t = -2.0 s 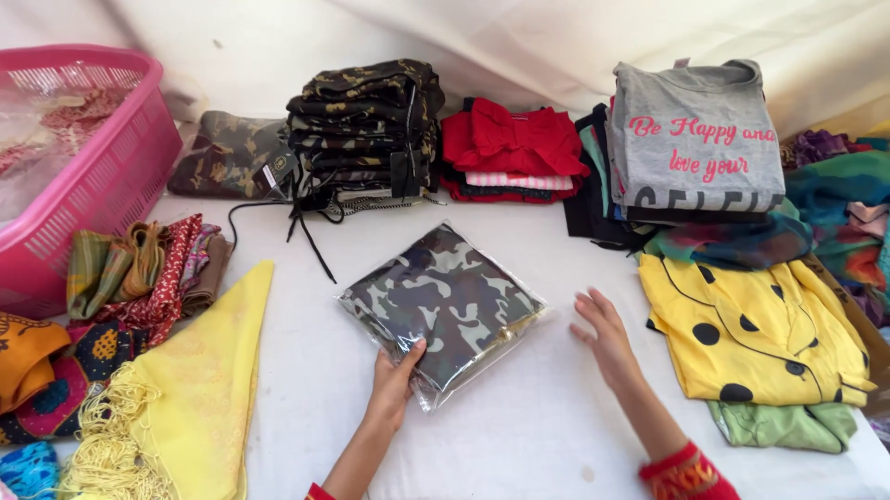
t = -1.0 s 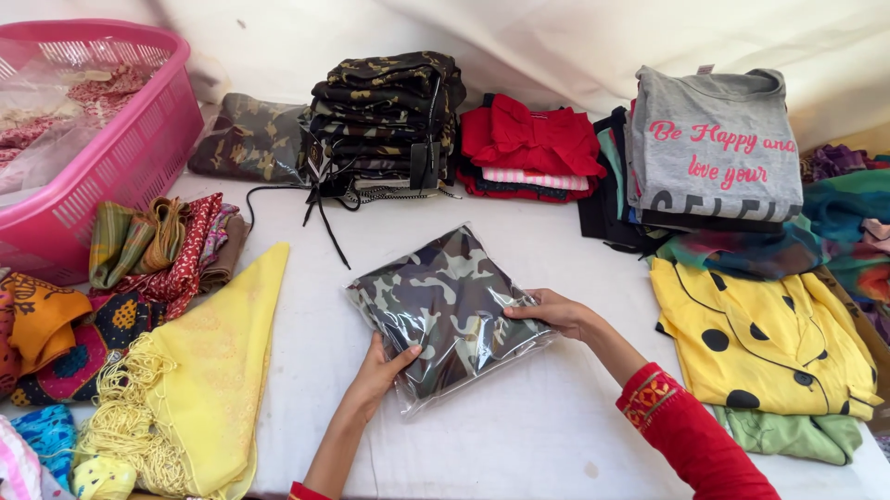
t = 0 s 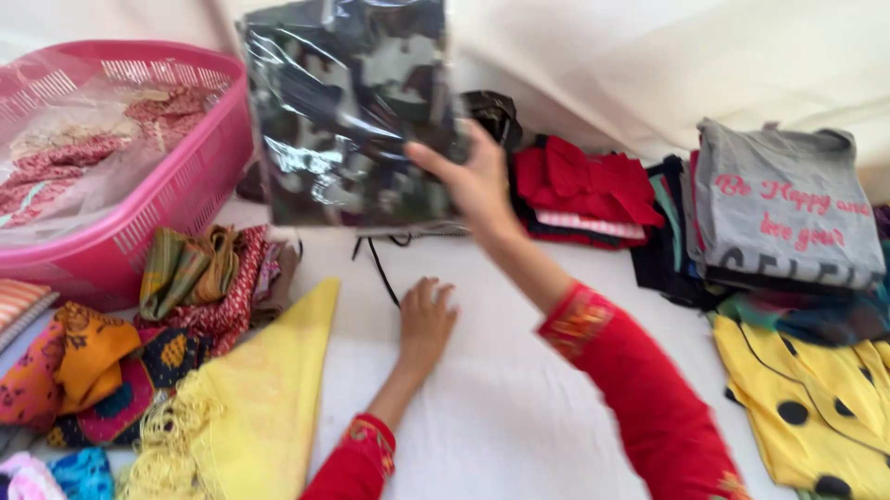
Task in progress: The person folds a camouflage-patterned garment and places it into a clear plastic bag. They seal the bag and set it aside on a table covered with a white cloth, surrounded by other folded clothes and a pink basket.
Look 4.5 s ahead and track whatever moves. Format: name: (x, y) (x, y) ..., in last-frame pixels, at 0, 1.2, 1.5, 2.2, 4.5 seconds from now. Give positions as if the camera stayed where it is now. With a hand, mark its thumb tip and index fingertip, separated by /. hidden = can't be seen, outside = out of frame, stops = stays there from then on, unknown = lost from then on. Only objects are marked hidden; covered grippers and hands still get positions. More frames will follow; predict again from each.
grey-green camouflage garment in clear bag: (356, 114) (302, 160) stops
right hand: (412, 148)/(429, 122) (292, 202)/(309, 155) (294, 200)/(313, 158) (267, 238)/(276, 186) (549, 362)/(557, 331)

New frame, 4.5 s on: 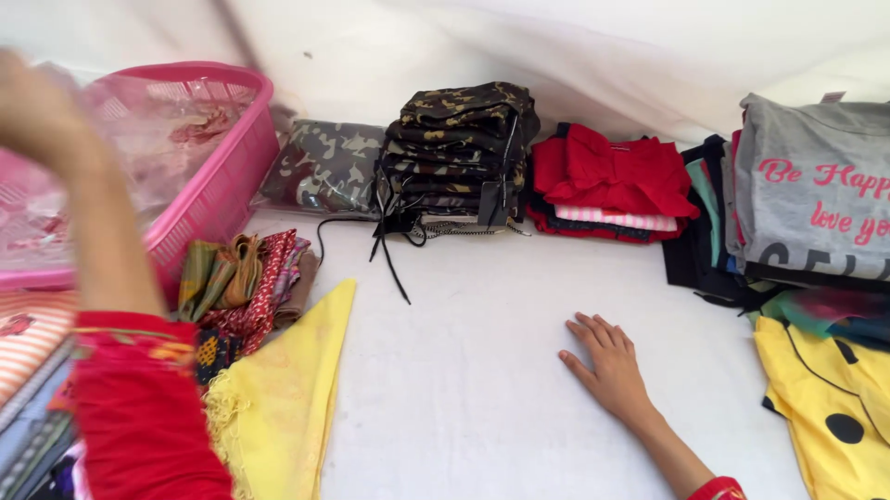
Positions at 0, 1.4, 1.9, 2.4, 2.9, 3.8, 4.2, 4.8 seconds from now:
clear plastic bag: hidden (452, 335) (547, 285) (538, 313) (525, 302) (490, 305) (473, 323) (466, 337)
right hand: (561, 354)/(571, 323) (577, 367)/(564, 326) (649, 319)/(670, 286) (578, 339)/(599, 295) (574, 340)/(589, 294) (587, 328)/(608, 296) (577, 354)/(575, 325) (585, 331)/(588, 290)

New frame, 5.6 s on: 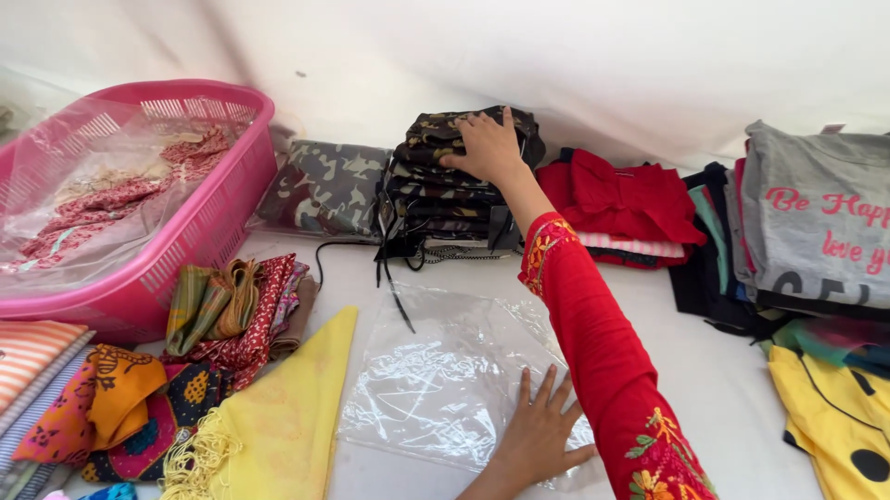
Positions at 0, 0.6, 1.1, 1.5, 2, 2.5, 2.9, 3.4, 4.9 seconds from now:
dark green and tan camouflage garment: (467, 133) (535, 93) (724, 210) (621, 365) (616, 388) (616, 382) (613, 381) (613, 388) (618, 402)
left hand: (597, 452)/(585, 395) (607, 451)/(580, 370) (599, 462)/(592, 373) (571, 421)/(570, 388) (577, 396)/(563, 373) (580, 411)/(542, 373) (576, 409)/(541, 376) (577, 415)/(540, 378) (599, 433)/(557, 382)
right hand: (440, 166)/(460, 116) (581, 60)/(593, 77) (774, 111)/(771, 128) (647, 419)/(635, 393) (639, 475)/(618, 426) (770, 456)/(740, 411) (721, 475)/(720, 422) (733, 399)/(735, 367) (618, 345)/(639, 345)

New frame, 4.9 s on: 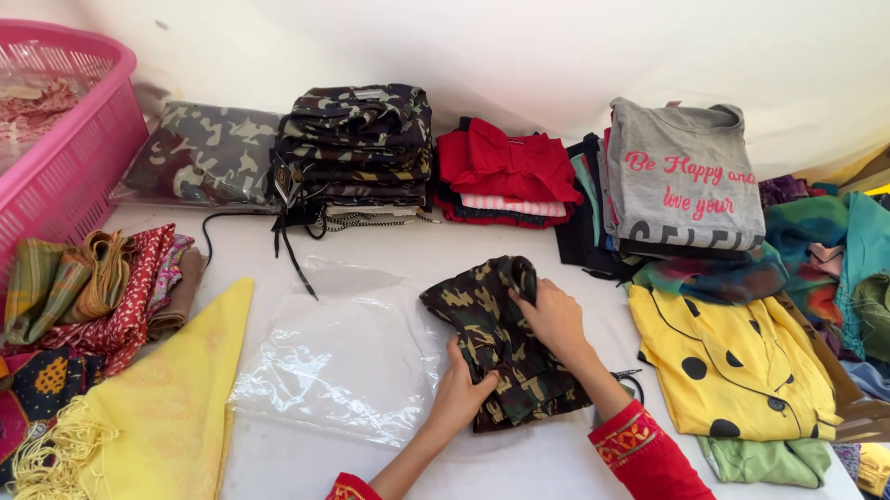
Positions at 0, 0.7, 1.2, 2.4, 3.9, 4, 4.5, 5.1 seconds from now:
clear plastic bag: (355, 356) (355, 356) (375, 348) (390, 332) (380, 336) (380, 336) stops
dark green and tan camouflage garment: (512, 343) (511, 353) (545, 357) (561, 396) (521, 378) (520, 378) (519, 382) (513, 379)
left hand: (496, 371)/(458, 333) (486, 395)/(486, 349) (465, 363)/(470, 327) (465, 329)/(478, 309) (495, 373)/(483, 318) (494, 369)/(482, 315) (480, 345)/(467, 300) (476, 348)/(459, 303)
right hand: (511, 293)/(528, 292) (492, 352)/(492, 296) (546, 342)/(542, 304) (560, 376)/(544, 336) (487, 361)/(487, 322) (490, 358)/(490, 319) (515, 348)/(505, 322) (476, 371)/(472, 337)

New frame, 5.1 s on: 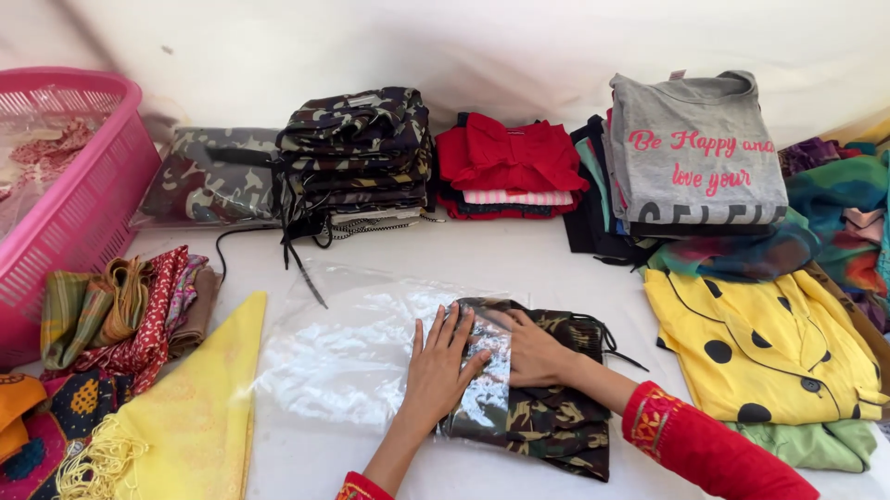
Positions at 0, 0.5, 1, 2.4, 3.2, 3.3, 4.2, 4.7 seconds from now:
clear plastic bag: (387, 356) (387, 363) (391, 365) (389, 362) (391, 369) (391, 371) (392, 372) (404, 374)
dark green and tan camouflage garment: (528, 383) (518, 384) (520, 381) (507, 373) (452, 369) (453, 370) (444, 370) (392, 368)
left hand: (487, 355)/(468, 311) (485, 351)/(465, 308) (466, 333)/(451, 300) (495, 361)/(472, 312) stops
right hand: (490, 377)/(485, 343) (482, 375)/(467, 339) (568, 344)/(578, 301) (560, 455)/(525, 397) (495, 449)/(473, 406) (497, 450)/(477, 405) (501, 387)/(497, 345) (458, 387)/(446, 347)

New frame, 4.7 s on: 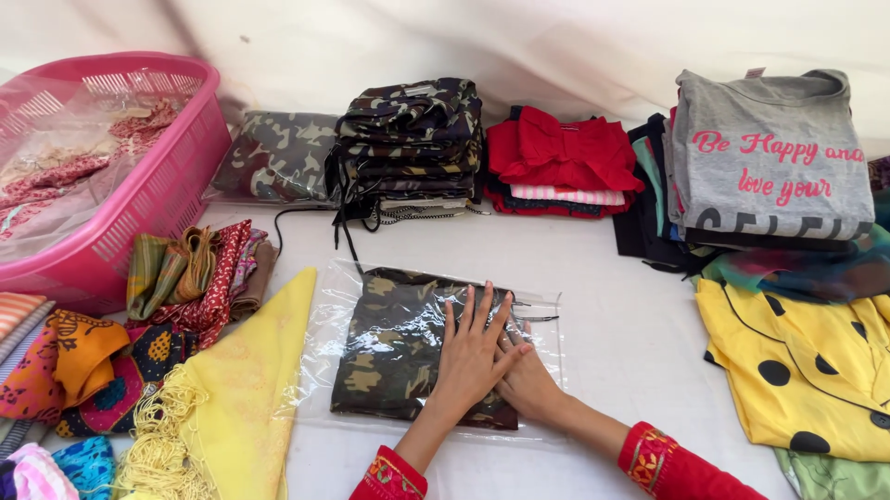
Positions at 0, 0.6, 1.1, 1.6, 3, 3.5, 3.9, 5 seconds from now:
dark green and tan camouflage garment: (424, 347) (400, 347) (399, 345) (390, 347) (391, 347) (396, 341) (391, 342) (390, 343)
left hand: (528, 346)/(506, 292) (529, 349)/(506, 295) (531, 350)/(511, 297) (530, 345)/(517, 301) (520, 344)/(524, 328) (527, 355)/(534, 340) (535, 358)/(538, 345) (547, 371)/(550, 358)
right hand: (486, 372)/(478, 333) (473, 373)/(463, 331) (489, 415)/(471, 360) (472, 392)/(449, 354) (460, 356)/(436, 321) (445, 393)/(408, 376) (475, 336)/(437, 306) (457, 367)/(447, 293)

